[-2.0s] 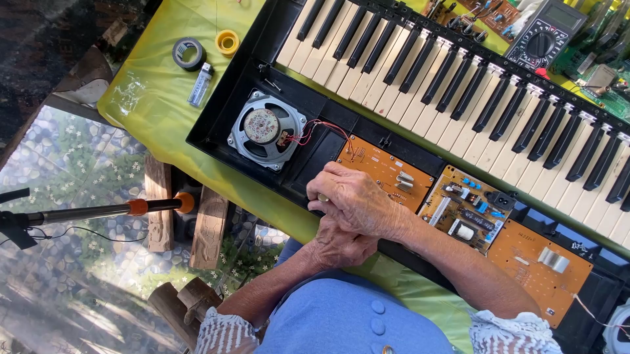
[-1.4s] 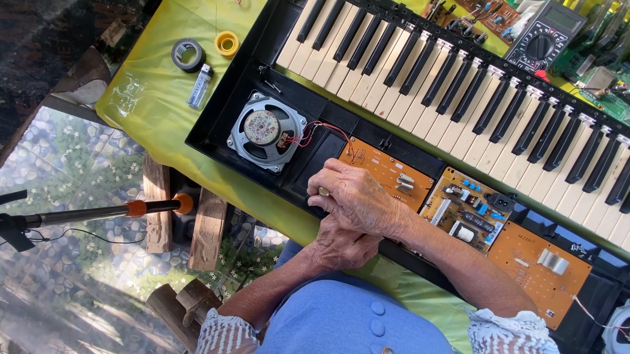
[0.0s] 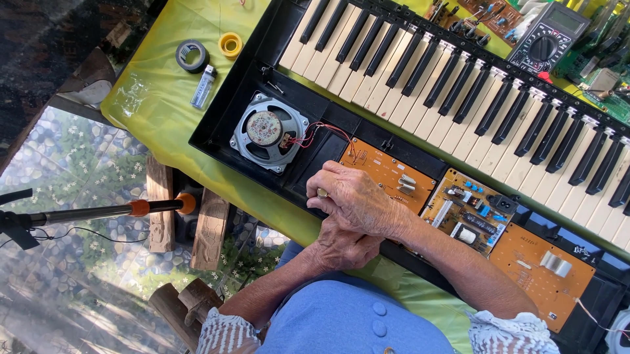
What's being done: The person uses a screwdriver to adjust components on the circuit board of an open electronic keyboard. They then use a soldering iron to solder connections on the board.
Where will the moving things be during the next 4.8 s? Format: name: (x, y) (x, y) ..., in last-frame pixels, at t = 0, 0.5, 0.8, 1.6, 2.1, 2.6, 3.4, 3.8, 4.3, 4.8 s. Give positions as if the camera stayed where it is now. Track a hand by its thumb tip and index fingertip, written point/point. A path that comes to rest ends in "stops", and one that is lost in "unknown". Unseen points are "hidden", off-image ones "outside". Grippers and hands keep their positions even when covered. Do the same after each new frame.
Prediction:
clear-handled tester screwdriver with brass cap: (324, 195) (325, 197) (330, 196) (512, 193) (537, 221) (484, 206) (471, 203) (463, 205) (479, 205) (480, 203)
left hand: (380, 239)/(379, 223) (374, 242)/(380, 226) (377, 241)/(381, 229) (382, 226)/(391, 215) (401, 183)/(415, 178) (405, 191)/(407, 182) (409, 188)/(402, 183) (409, 187)/(406, 183) (404, 190)/(399, 188) (413, 193)/(438, 164)
right hand: (306, 199)/(312, 198) (309, 202)/(314, 199) (310, 201)/(316, 198) (520, 192)/(522, 190) (522, 231)/(546, 211) (494, 204)/(494, 199) (465, 194)/(469, 196) (447, 202)/(453, 200) (469, 200)/(475, 200) (479, 198)/(484, 199)

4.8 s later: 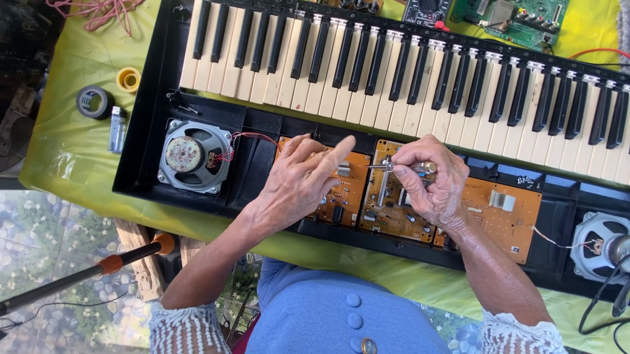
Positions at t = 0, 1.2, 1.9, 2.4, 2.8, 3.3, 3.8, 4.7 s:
clear-handled tester screwdriver with brass cap: (398, 167) (378, 175) (383, 180) (379, 184) (380, 185) (384, 185) (378, 186) (376, 184)
left hand: (341, 175)/(349, 141) (287, 197)/(289, 190) (284, 197)/(286, 190) (321, 195)/(322, 190) stops
right hand: (395, 162)/(401, 162) (369, 170)/(377, 169) (369, 174)/(377, 174) (366, 183)/(372, 179) (375, 190)/(375, 190) (377, 188)/(382, 187) (371, 188)/(377, 183) (365, 182)/(376, 174)

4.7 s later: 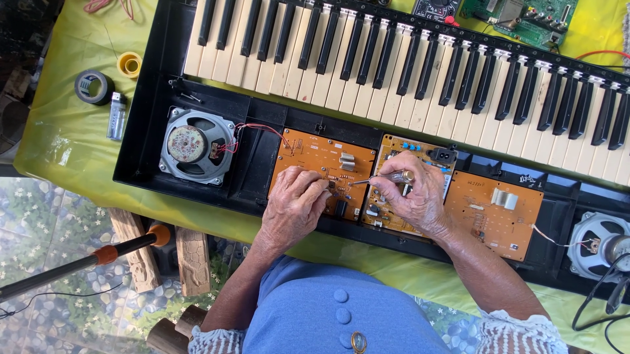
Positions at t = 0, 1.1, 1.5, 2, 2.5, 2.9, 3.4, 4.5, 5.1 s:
clear-handled tester screwdriver with brass cap: (382, 179) (387, 169) (387, 175) (379, 185) (383, 185) (379, 191) (379, 194) (383, 188) (382, 186)
left hand: (329, 188)/(327, 185) (328, 188)/(326, 186) (329, 188)/(326, 185) (327, 186)/(324, 183) (325, 186)/(324, 184) (325, 186)/(324, 184) (325, 186)/(324, 184) (315, 184)/(321, 175) (330, 193)/(328, 186)
right hand: (372, 177)/(383, 168) (385, 162)/(397, 159) (381, 170)/(391, 168) (374, 183)/(383, 181) (377, 183)/(386, 182) (371, 190)/(379, 191) (372, 192)/(377, 195) (376, 188)/(385, 186) (374, 188)/(384, 185)

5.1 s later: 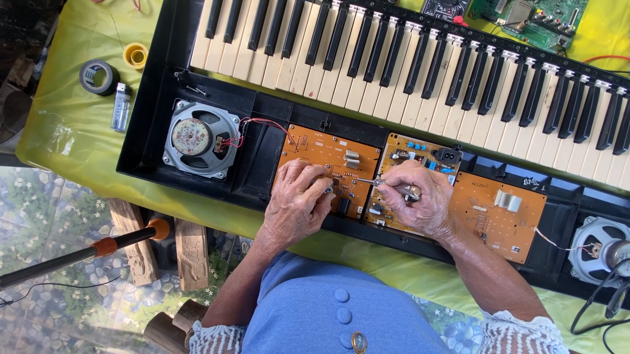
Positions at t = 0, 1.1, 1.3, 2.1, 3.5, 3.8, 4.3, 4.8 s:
clear-handled tester screwdriver with brass cap: (386, 184) (386, 185) (386, 185) (382, 192) (377, 199) (371, 201) (372, 198) (374, 195)
right hand: (378, 185)/(388, 183) (378, 184)/(387, 183) (377, 185)/(388, 184) (370, 190)/(380, 190) (369, 203)/(378, 198) (362, 206)/(371, 200) (362, 205)/(373, 198) (364, 201)/(375, 193)

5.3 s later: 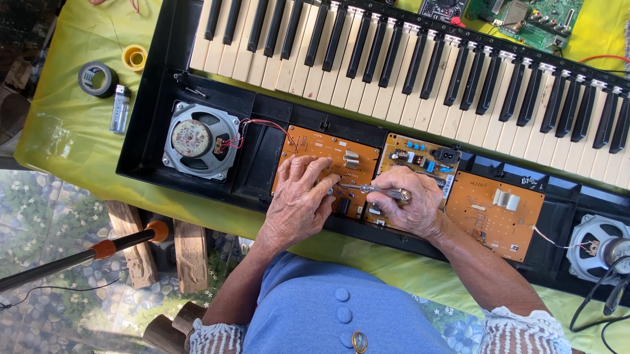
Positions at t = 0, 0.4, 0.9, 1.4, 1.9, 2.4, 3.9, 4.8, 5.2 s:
clear-handled tester screwdriver with brass cap: (377, 191) (381, 190) (378, 188) (384, 190) (381, 190) (381, 189) (373, 196) (377, 205) (372, 204)
right hand: (370, 194)/(381, 186) (376, 193)/(387, 188) (375, 189)/(384, 186) (377, 187)/(387, 187) (373, 187)/(383, 185) (373, 183)/(383, 182) (370, 199)/(379, 195) (371, 208)/(381, 204) (364, 208)/(373, 203)

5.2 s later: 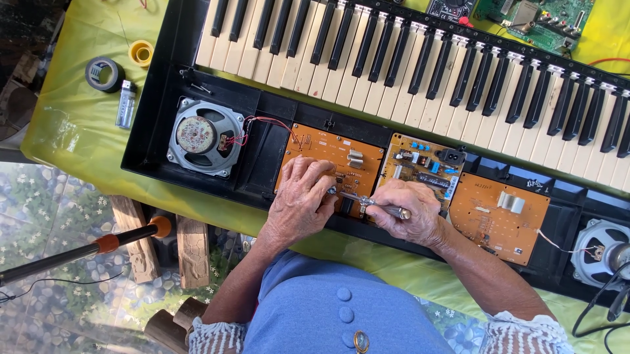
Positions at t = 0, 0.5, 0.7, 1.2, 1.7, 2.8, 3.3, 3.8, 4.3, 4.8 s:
clear-handled tester screwdriver with brass cap: (375, 204) (375, 201) (380, 198) (372, 198) (371, 198) (376, 187) (374, 187) (375, 192) (387, 186) (383, 177)
left hand: (334, 196)/(332, 185) (332, 194)/(330, 188) (327, 192)/(331, 187) (325, 190)/(329, 187) (318, 186)/(328, 184) (318, 186)/(328, 182) (320, 185)/(328, 182) stops
right hand: (367, 208)/(376, 203) (370, 202)/(380, 197) (372, 199)/(382, 196) (365, 200)/(374, 196) (364, 199)/(369, 193) (371, 189)/(381, 173) (390, 195)/(379, 182) (373, 201)/(370, 194) (383, 184)/(388, 195) (394, 182)/(393, 180)

